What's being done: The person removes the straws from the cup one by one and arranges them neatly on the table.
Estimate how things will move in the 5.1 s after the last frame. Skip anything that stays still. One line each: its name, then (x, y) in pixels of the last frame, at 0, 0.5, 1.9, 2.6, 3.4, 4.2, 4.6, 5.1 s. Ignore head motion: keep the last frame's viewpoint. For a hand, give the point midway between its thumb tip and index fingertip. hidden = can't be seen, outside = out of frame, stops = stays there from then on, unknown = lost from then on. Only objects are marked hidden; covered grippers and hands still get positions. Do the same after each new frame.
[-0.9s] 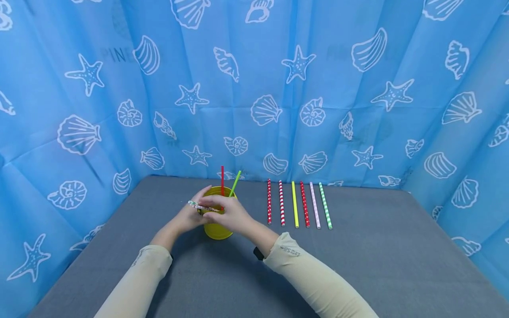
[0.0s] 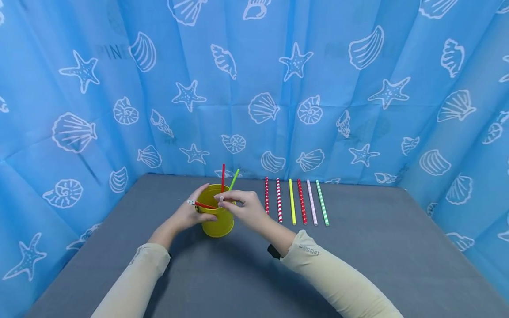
white straw with small dark pattern: (220, 201) (238, 192) (273, 240) (270, 263) (267, 266) stops
right hand: (222, 202) (252, 183) (274, 211) (269, 234) (270, 253) (270, 240) (250, 220) (219, 211)

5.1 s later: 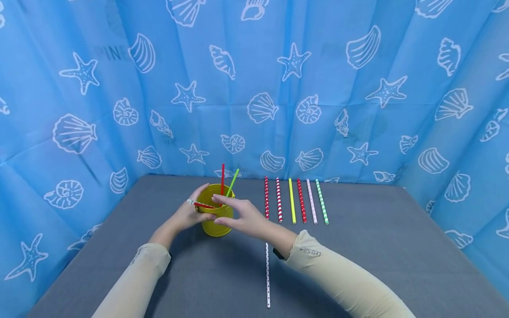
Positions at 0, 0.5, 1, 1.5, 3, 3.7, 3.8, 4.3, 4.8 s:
solid red straw: (207, 206) (207, 206) (204, 205) (206, 204) (257, 196) (277, 219) (280, 224) (287, 243) (286, 259)
right hand: (219, 210) (204, 209) (203, 206) (208, 205) (266, 165) (278, 194) (280, 198) (286, 212) (284, 226)

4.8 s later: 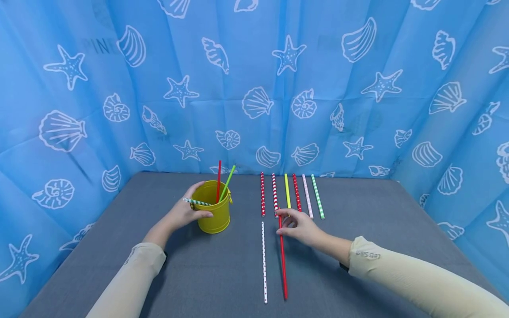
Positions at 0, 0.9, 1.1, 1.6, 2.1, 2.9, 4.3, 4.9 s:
dark green and white striped straw: (198, 202) (198, 202) (198, 202) (198, 202) (198, 202) (198, 202) (197, 203) (210, 198)
right hand: (281, 223) (280, 242) (280, 244) (280, 243) (266, 224) (215, 205) (202, 206) (214, 200)

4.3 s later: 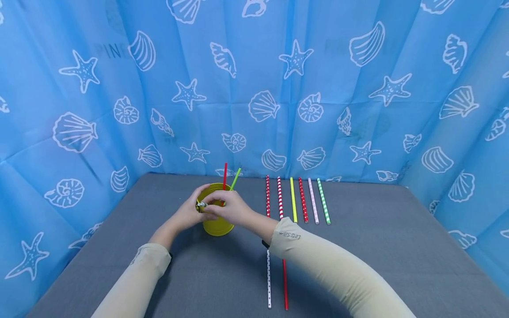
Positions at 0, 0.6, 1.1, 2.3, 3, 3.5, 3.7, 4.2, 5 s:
dark green and white striped straw: (203, 205) (216, 200) (230, 193) (290, 220) (298, 245) (300, 263) (301, 266) stops
right hand: (207, 208) (219, 202) (236, 187) (291, 186) (298, 214) (299, 231) (299, 236) (297, 243) (300, 256)

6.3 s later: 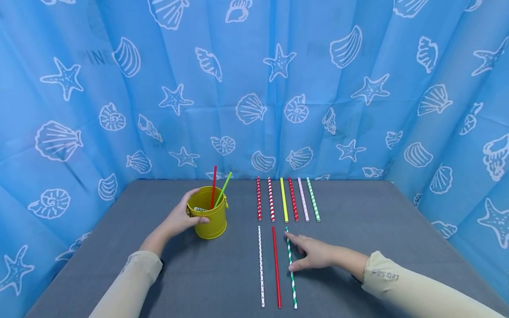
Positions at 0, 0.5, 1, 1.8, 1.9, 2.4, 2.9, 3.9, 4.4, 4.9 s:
light green and white striped straw: (200, 209) (200, 209) (200, 209) (203, 204) (206, 201) (225, 189) (270, 193) (308, 228) (308, 250) (306, 262)
right hand: (291, 250) (270, 217) (220, 208) (207, 207) (209, 204) (233, 174) (268, 158) (310, 200) (306, 222) (301, 235)

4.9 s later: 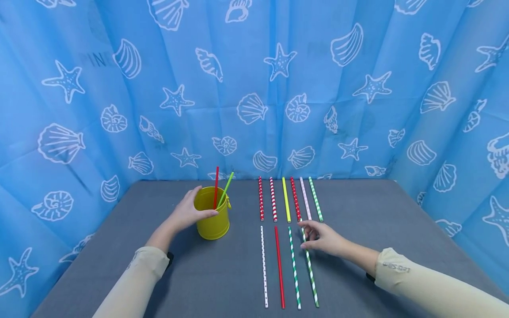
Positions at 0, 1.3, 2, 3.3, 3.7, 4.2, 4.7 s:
right hand: (304, 235) (307, 247) (307, 249) (278, 207) (256, 189) (241, 182) (231, 181)

